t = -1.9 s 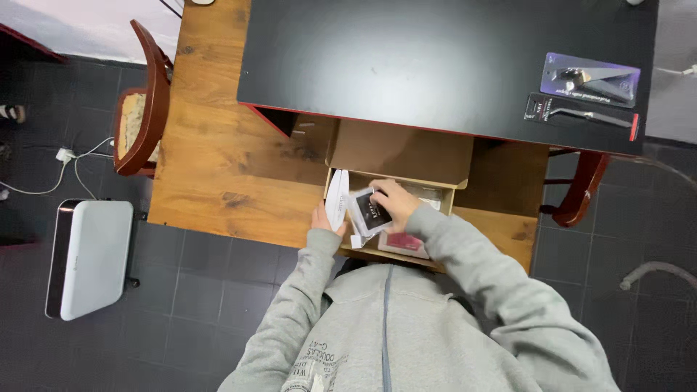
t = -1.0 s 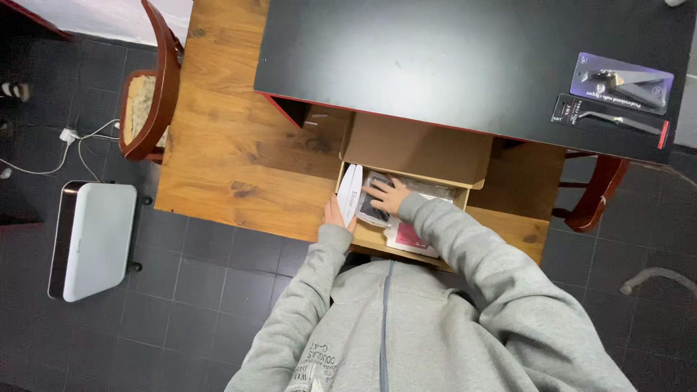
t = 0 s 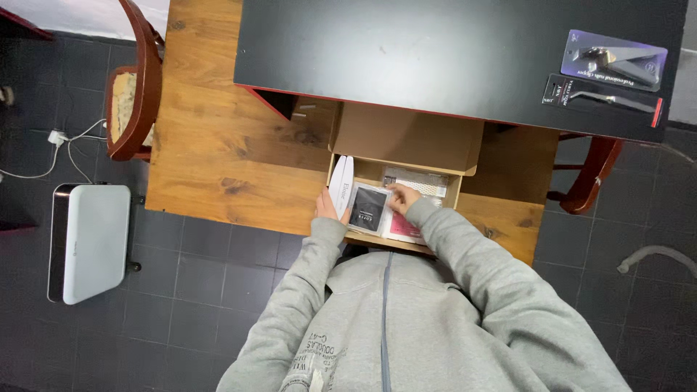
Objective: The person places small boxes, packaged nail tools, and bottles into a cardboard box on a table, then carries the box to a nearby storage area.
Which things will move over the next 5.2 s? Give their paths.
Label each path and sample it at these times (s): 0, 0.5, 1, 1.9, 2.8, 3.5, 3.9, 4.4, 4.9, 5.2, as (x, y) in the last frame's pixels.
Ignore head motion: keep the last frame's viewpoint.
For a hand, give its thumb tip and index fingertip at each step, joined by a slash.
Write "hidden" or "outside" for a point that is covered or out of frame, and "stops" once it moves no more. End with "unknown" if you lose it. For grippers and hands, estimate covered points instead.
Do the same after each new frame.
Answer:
black packet in clear plastic wrap: (368, 209) (368, 208) (364, 205) (407, 195) (426, 194) stops
white bottle with pink-marked cap: hidden hidden hidden hidden hidden outside outside outside (471, 155) (390, 182)
left hand: (348, 212)/(325, 188) (348, 212)/(326, 187) (347, 209)/(325, 186) (397, 218)/(383, 184) (412, 213)/(402, 178) (344, 209)/(328, 190) (348, 211)/(326, 191) (348, 213)/(329, 196) (351, 217)/(323, 189) (351, 217)/(325, 189)
right hand: (388, 203)/(386, 187) (381, 204)/(383, 187) (374, 195)/(382, 183) (420, 210)/(428, 201) (487, 203)/(490, 195) outside outside outside (475, 156)/(478, 139) (395, 187)/(388, 175)

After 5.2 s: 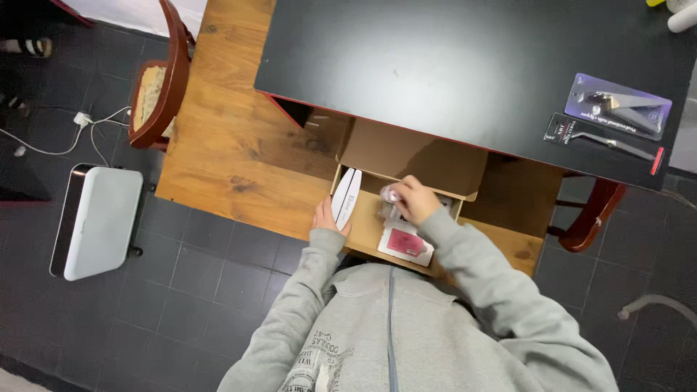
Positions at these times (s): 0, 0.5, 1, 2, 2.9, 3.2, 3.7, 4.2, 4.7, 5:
white bottle with pink-marked cap: (391, 195) (363, 181) stops
white bottle with orange-marked label: outside outside outside outside outside outside (428, 183) (384, 193) stops
right hand: (396, 201)/(390, 189) (366, 195)/(361, 179) (411, 174)/(406, 169) outside outside outside (456, 187)/(449, 180) (386, 200)/(381, 187) (381, 194)/(379, 186) (383, 192)/(380, 183)

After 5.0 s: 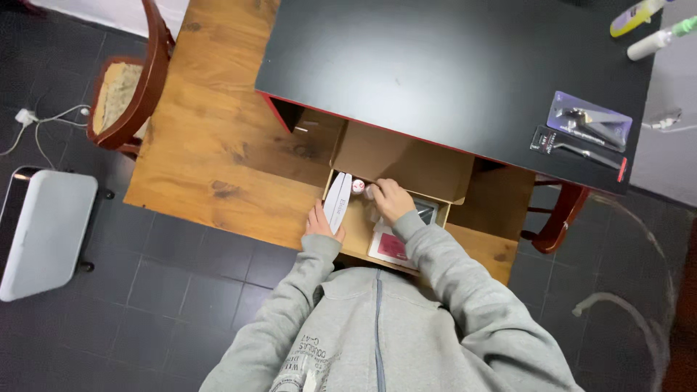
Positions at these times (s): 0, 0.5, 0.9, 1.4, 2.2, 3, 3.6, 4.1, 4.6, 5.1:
nail clipper in purple package: (589, 122) (589, 122) (589, 122) (586, 120) (519, 131) (369, 225) (367, 224) (369, 222) (355, 222) (354, 223)
right hand: (375, 195)/(373, 187) (488, 182)/(487, 184) (628, 153)/(633, 132) (601, 136)/(599, 118) (537, 149)/(535, 123) (361, 224)/(365, 223) (382, 220)/(392, 209) (384, 219)/(388, 211) (364, 215)/(371, 208) (365, 225)/(358, 208)

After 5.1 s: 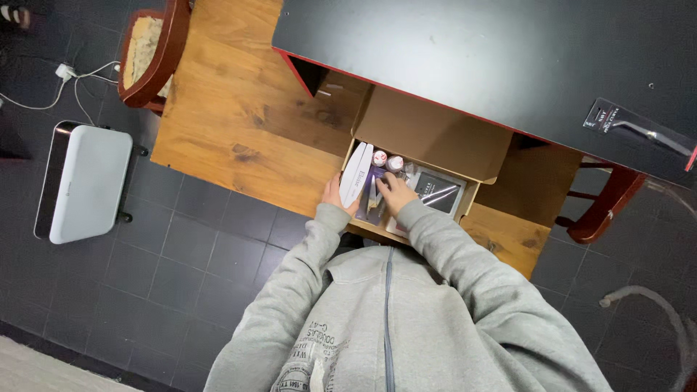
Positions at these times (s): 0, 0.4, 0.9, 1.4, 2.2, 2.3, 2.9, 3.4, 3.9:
tweezers in black package: (640, 133) (640, 133) (640, 133) (640, 133) (640, 133) (640, 133) (618, 156) (431, 203) (393, 215)
right hand: (386, 197)/(380, 180) (385, 194)/(377, 181) (375, 184)/(369, 175) (376, 182)/(369, 179) (496, 169)/(496, 170) (573, 150)/(573, 146) (627, 173)/(633, 155) (440, 213)/(446, 205) (399, 229)/(399, 210)

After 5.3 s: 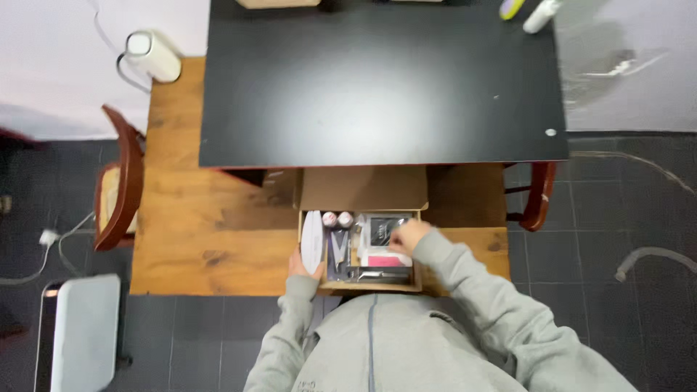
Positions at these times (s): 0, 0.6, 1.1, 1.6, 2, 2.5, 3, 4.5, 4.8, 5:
white spray bottle with green top: (542, 14) (542, 14) (527, 38) (504, 75) (361, 253) (359, 257) (360, 245) stops
yellow bottle with purple cap: (511, 8) (511, 8) hidden hidden hidden hidden hidden hidden (381, 197) (341, 255)
left hand: (324, 263)/(299, 243) (320, 261)/(298, 243) (326, 262)/(301, 246) (328, 264)/(303, 248) (324, 263)/(299, 248) (329, 262)/(304, 246) (328, 262)/(305, 246) (302, 276)/(289, 270) (305, 271)/(294, 264) (307, 270)/(299, 265)
right hand: (388, 248)/(395, 245) (599, 3)/outside unknown

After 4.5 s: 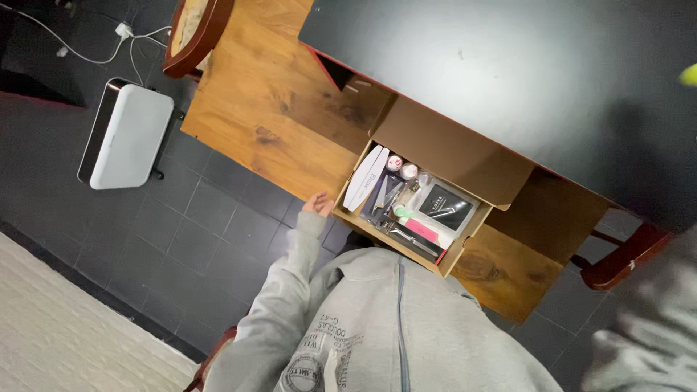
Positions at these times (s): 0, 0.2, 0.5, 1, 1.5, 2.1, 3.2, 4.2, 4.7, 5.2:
yellow bottle with purple cap: hidden (472, 192) (388, 215) (365, 216) (347, 215) (349, 208) stops
pink nail polish bottle: outside outside outside outside outside outside outside outside outside (441, 151)
left hand: (334, 201)/(325, 189) (339, 198)/(332, 187) (341, 199)/(337, 190) (344, 197)/(343, 192) (346, 197)/(343, 192) (350, 210)/(343, 195) (374, 57)/(360, 80) outside outside (442, 155)/(440, 140)

